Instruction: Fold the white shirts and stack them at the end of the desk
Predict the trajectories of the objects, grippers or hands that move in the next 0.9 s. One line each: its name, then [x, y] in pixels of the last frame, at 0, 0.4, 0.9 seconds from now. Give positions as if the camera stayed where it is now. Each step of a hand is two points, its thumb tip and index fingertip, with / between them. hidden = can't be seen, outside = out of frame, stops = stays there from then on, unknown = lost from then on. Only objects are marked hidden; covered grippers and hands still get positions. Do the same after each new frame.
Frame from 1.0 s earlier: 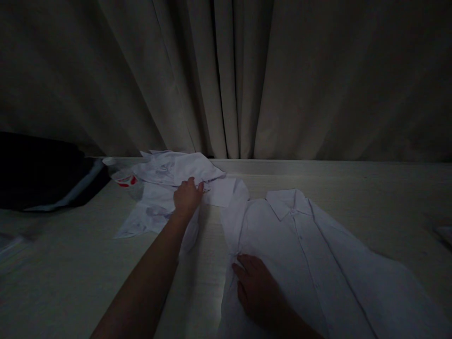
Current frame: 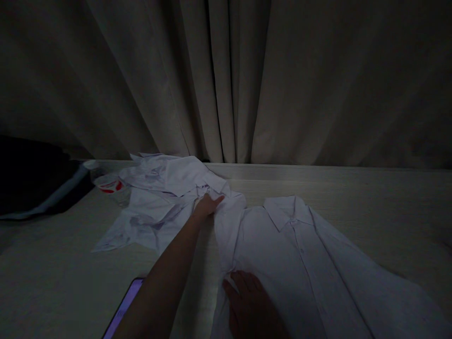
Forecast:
left hand: [221, 195]/[213, 194] [217, 185]/[216, 186] [205, 173]/[202, 171]
right hand: [231, 307]/[223, 284] [230, 302]/[221, 277] [222, 299]/[215, 273]

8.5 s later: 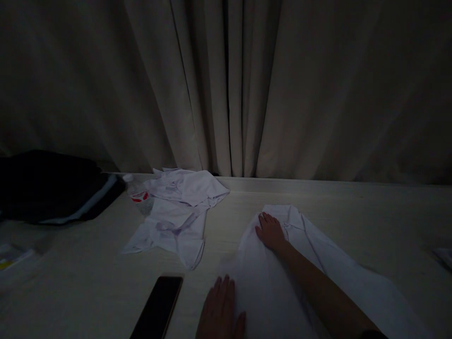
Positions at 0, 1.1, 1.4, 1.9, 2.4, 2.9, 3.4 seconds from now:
white long-sleeved button-up shirt: [300, 297] [297, 284] [299, 289] [294, 283] [292, 284] [289, 287] [289, 286]
left hand: [235, 315]/[233, 287] [250, 291]/[238, 261] [250, 291]/[238, 261] [252, 289]/[239, 260] [253, 291]/[247, 263] [250, 291]/[237, 260] [218, 264]/[219, 268]
right hand: [257, 226]/[259, 217] [249, 219]/[247, 213] [241, 233]/[244, 219] [255, 214]/[260, 222] [254, 216]/[254, 220] [256, 213]/[255, 211] [252, 217]/[251, 217]

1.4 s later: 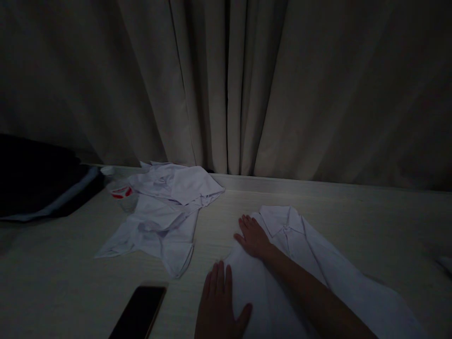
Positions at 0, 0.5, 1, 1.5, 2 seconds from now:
white long-sleeved button-up shirt: [297, 301] [291, 294] [289, 295] [286, 298] [286, 298]
left hand: [242, 302]/[230, 268] [244, 301]/[231, 268] [245, 303]/[240, 271] [243, 303]/[229, 268] [207, 272]/[207, 276]
right hand: [234, 235]/[239, 220] [251, 215]/[255, 224] [249, 217]/[249, 222] [251, 214]/[251, 212] [247, 218]/[245, 218]

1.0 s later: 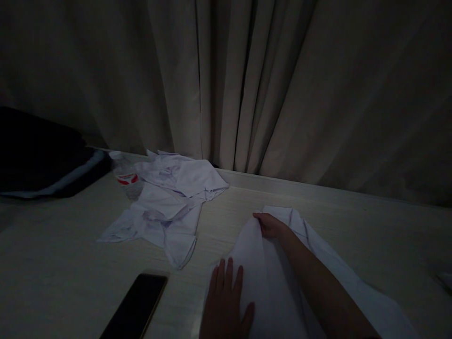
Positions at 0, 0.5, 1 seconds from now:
left hand: [246, 300]/[244, 268] [244, 300]/[233, 264] [210, 266]/[210, 270]
right hand: [253, 216]/[253, 220] [256, 213]/[255, 211] [251, 216]/[249, 216]

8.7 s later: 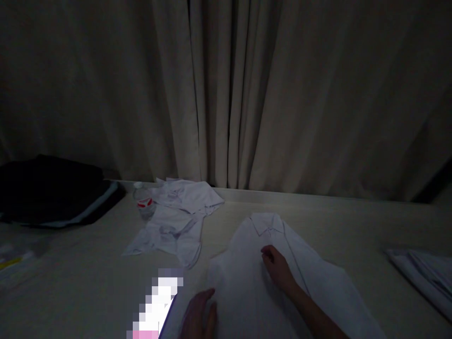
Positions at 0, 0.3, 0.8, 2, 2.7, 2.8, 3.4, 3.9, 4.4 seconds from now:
white long-sleeved button-up shirt: [272, 299] [270, 274] [268, 275] [279, 279] [277, 279] [276, 277] [274, 275] stops
left hand: [218, 292]/[219, 281] [236, 270]/[231, 252] [241, 276]/[230, 252] [238, 262]/[229, 244] [281, 223]/[276, 215] [269, 214]/[265, 209] [253, 213]/[251, 214] [254, 210]/[252, 211] [271, 210]/[266, 213]
right hand: [266, 255]/[262, 253] [255, 219]/[252, 219] [248, 216]/[246, 215] [279, 207]/[277, 206] [285, 219]/[286, 220] [286, 217]/[287, 220] [274, 213]/[278, 213] [274, 213]/[273, 212] [285, 211]/[281, 209]

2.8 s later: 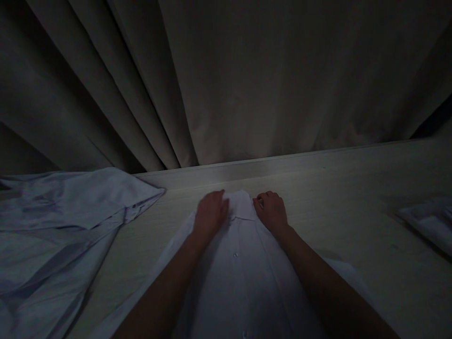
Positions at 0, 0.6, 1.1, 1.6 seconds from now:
white long-sleeved button-up shirt: [244, 301] [244, 291] stops
left hand: [226, 201]/[222, 194] [206, 202]/[205, 205] [208, 198]/[206, 199] [231, 193]/[226, 198]
right hand: [256, 199]/[258, 201] [239, 195]/[245, 193] [238, 196]/[237, 194] [254, 189]/[249, 186]

